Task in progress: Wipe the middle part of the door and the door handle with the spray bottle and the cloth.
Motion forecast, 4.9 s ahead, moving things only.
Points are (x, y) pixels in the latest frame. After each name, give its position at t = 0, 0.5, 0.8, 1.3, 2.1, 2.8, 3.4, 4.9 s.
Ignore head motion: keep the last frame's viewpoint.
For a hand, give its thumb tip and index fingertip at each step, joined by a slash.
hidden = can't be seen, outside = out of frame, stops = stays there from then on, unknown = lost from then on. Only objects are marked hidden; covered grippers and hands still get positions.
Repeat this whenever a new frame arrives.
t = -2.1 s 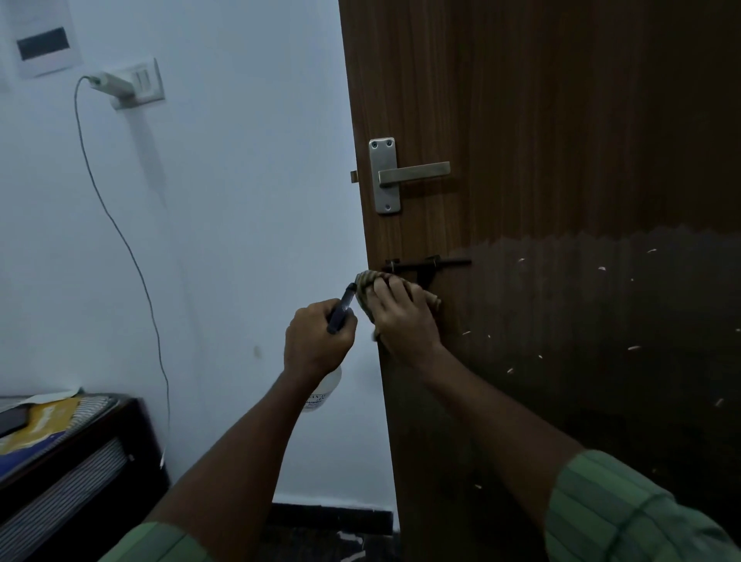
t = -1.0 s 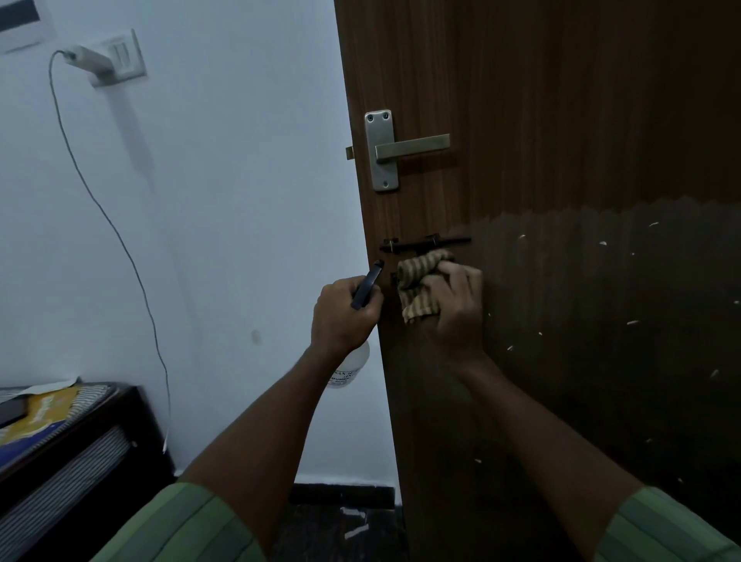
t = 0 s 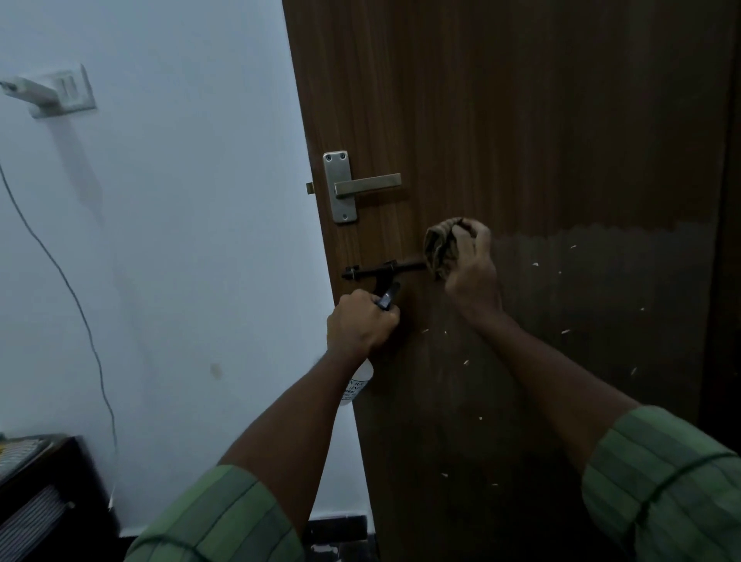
clear spray bottle with black nozzle: (360, 369) (403, 356) (408, 337) (435, 341) (463, 338) (481, 306) (511, 313) (584, 294)
brown checked cloth: (445, 247) (437, 294) (430, 282) (445, 306) (469, 298) (496, 271) (528, 258) (612, 216)
left hand: (392, 305)/(386, 319) (418, 290)/(422, 310) (416, 270)/(421, 291) (441, 276)/(448, 293) (469, 276)/(476, 291) (494, 246)/(494, 263) (524, 254)/(521, 270) (606, 237)/(603, 252)
right hand: (456, 261)/(454, 230) (454, 304)/(444, 289) (441, 308)/(429, 295) (467, 320)/(447, 305) (481, 296)/(466, 282) (496, 282)/(488, 261) (544, 257)/(528, 242) (622, 227)/(616, 213)

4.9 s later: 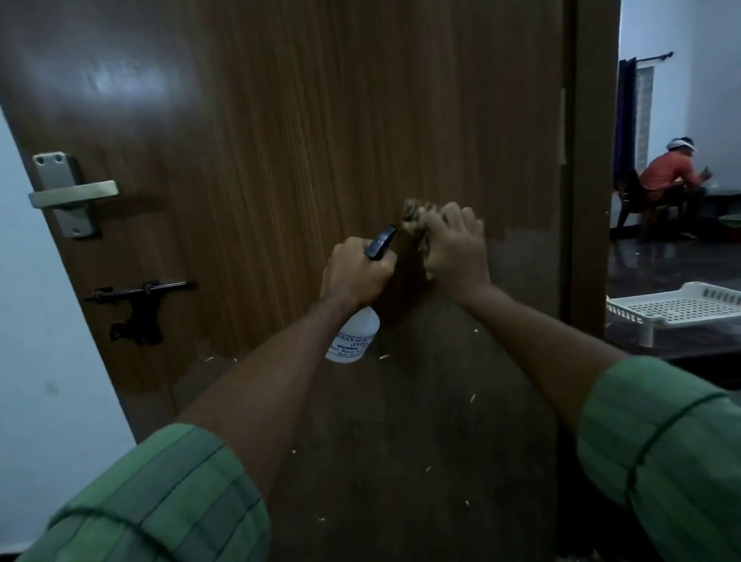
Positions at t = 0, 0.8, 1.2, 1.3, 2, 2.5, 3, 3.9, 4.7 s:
clear spray bottle with black nozzle: (359, 322) (426, 324) (454, 318) (460, 322) (491, 317) (491, 391) (489, 424) (500, 435) (448, 432)
brown checked cloth: (419, 226) (471, 226) (497, 237) (492, 287) (535, 231) (529, 318) (540, 324) (535, 304) (481, 335)
left hand: (391, 254)/(384, 272) (452, 258)/(448, 277) (482, 254)/(479, 272) (489, 258)/(488, 274) (520, 257)/(520, 272) (519, 330)/(513, 348) (525, 370)/(515, 384) (516, 368)/(513, 391) (466, 362)/(463, 385)
right hand: (430, 239)/(425, 222) (482, 241)/(478, 221) (506, 250)/(507, 226) (511, 300)/(493, 274) (548, 239)/(548, 224) (541, 328)/(540, 312) (555, 323)/(546, 308) (553, 319)/(543, 301) (486, 335)/(474, 319)

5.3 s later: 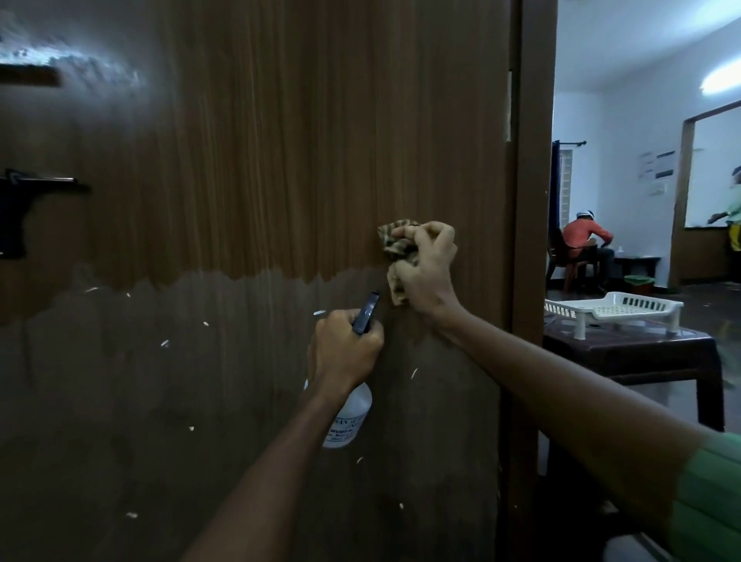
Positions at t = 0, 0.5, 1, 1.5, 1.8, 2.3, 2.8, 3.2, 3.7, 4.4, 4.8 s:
clear spray bottle with black nozzle: (352, 400) (312, 398) (287, 403) (251, 415) (227, 409) (165, 384) (94, 453) (72, 456) (37, 466) outside outside
brown checked cloth: (398, 250) (383, 259) (342, 318) (305, 357) (291, 303) (230, 341) (198, 351) (173, 305) (140, 263) (75, 272) (39, 289)
left hand: (370, 323)/(359, 346) (338, 319)/(329, 342) (312, 321)/(304, 346) (279, 328)/(273, 355) (265, 326)/(255, 349) (213, 298)/(200, 322) (149, 356)/(139, 383) (127, 358)/(111, 386) (96, 361)/(82, 390) (13, 366)/outside outside
right hand: (400, 260)/(398, 238) (395, 276)/(390, 251) (352, 335)/(334, 311) (325, 360)/(295, 348) (294, 319)/(285, 292) (265, 354)/(228, 337) (227, 353)/(184, 328) (190, 318)/(161, 288) (152, 283)/(144, 246) (89, 294)/(82, 250) (57, 316)/(35, 264)

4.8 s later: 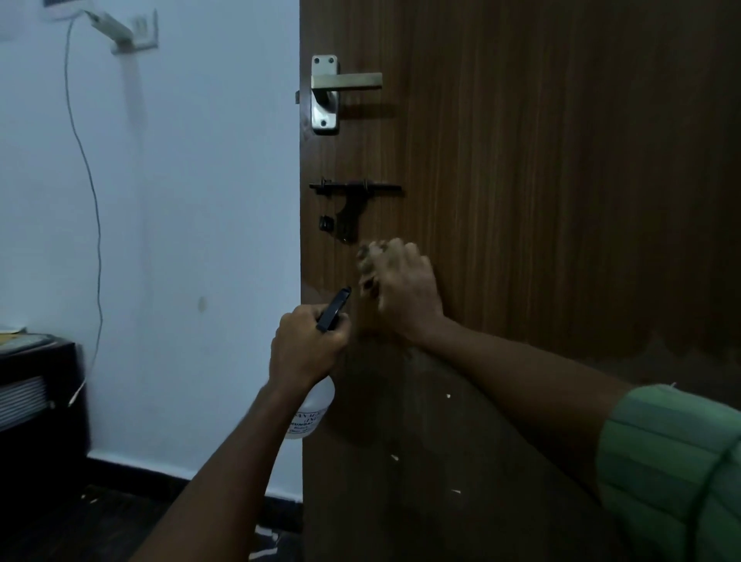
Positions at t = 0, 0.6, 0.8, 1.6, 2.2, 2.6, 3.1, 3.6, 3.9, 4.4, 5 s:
clear spray bottle with black nozzle: (315, 392) (281, 405) (277, 409) (262, 463) (270, 454) (293, 449) (314, 449) (334, 448) (340, 439) (350, 449) (374, 446)
brown checked cloth: (370, 267) (343, 274) (328, 343) (319, 308) (318, 372) (325, 359) (354, 342) (372, 395) (386, 345) (397, 418) (424, 350)
left hand: (343, 316)/(334, 341) (313, 325)/(298, 353) (310, 328)/(296, 357) (307, 387)/(287, 405) (300, 372)/(282, 404) (326, 369)/(317, 397) (344, 370)/(337, 396) (361, 374)/(361, 396) (365, 368)/(361, 391) (378, 377)/(373, 401) (403, 376)/(395, 400)
right hand: (376, 288)/(373, 247) (357, 293)/(343, 253) (329, 340)/(302, 328) (337, 318)/(313, 286) (330, 370)/(309, 350) (331, 379)/(315, 355) (366, 368)/(362, 334) (379, 419)/(356, 382) (404, 363)/(392, 332) (415, 439)/(397, 396) (436, 372)/(431, 338)

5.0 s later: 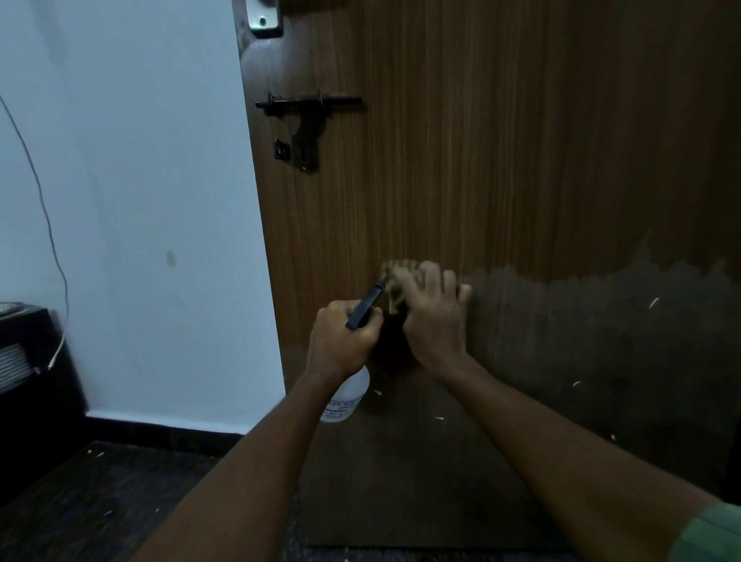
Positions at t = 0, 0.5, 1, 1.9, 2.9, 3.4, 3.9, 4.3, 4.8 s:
clear spray bottle with black nozzle: (350, 380) (371, 383) (405, 381) (446, 375) (523, 369) (550, 359) (579, 354) (595, 352) (641, 359)
brown checked cloth: (399, 284) (427, 288) (443, 355) (503, 302) (560, 292) (568, 335) (593, 345) (617, 334) (664, 311)
left hand: (377, 310)/(370, 334) (399, 315)/(391, 339) (433, 312)/(424, 336) (479, 306)/(470, 329) (548, 294)/(545, 320) (580, 285)/(578, 308) (604, 280)/(605, 303) (627, 282)/(622, 304) (678, 284)/(666, 309)
right hand: (413, 305)/(407, 270) (439, 313)/(433, 278) (466, 376)/(445, 344) (522, 329)/(513, 292) (575, 314)/(570, 278) (580, 351)/(563, 317) (608, 358)/(588, 327) (631, 348)/(620, 315) (664, 326)/(659, 288)

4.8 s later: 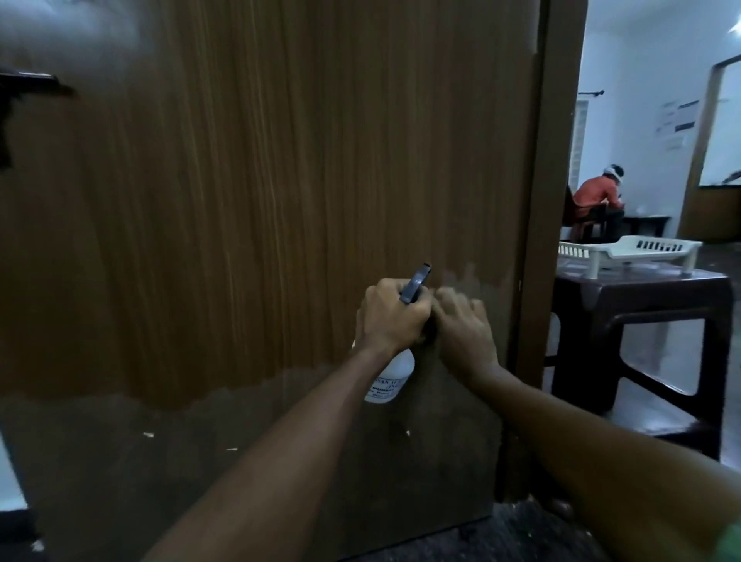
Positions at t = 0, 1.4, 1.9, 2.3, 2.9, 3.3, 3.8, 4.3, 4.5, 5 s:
clear spray bottle with black nozzle: (395, 364) (440, 410) (432, 448) (423, 435) (397, 439) (365, 448) (340, 454) (281, 472) (253, 492) (215, 511)
brown checked cloth: (433, 313) (493, 297) (495, 330) (476, 382) (448, 332) (420, 338) (390, 391) (366, 425) (338, 351) (307, 388)
left hand: (422, 291)/(414, 315) (472, 346)/(465, 366) (475, 387)/(466, 402) (455, 374)/(449, 393) (426, 373)/(418, 394) (397, 381)/(388, 403) (375, 388)/(367, 406) (310, 391)/(299, 417) (288, 405)/(273, 433) (257, 423)/(241, 451)
right hand: (435, 327)/(427, 293) (500, 314)/(503, 287) (507, 347)/(506, 315) (483, 399)/(475, 357) (456, 347)/(459, 322) (429, 353)/(432, 324) (389, 408)/(375, 373) (386, 438)/(354, 407) (350, 368)/(350, 335) (311, 410)/(306, 367)

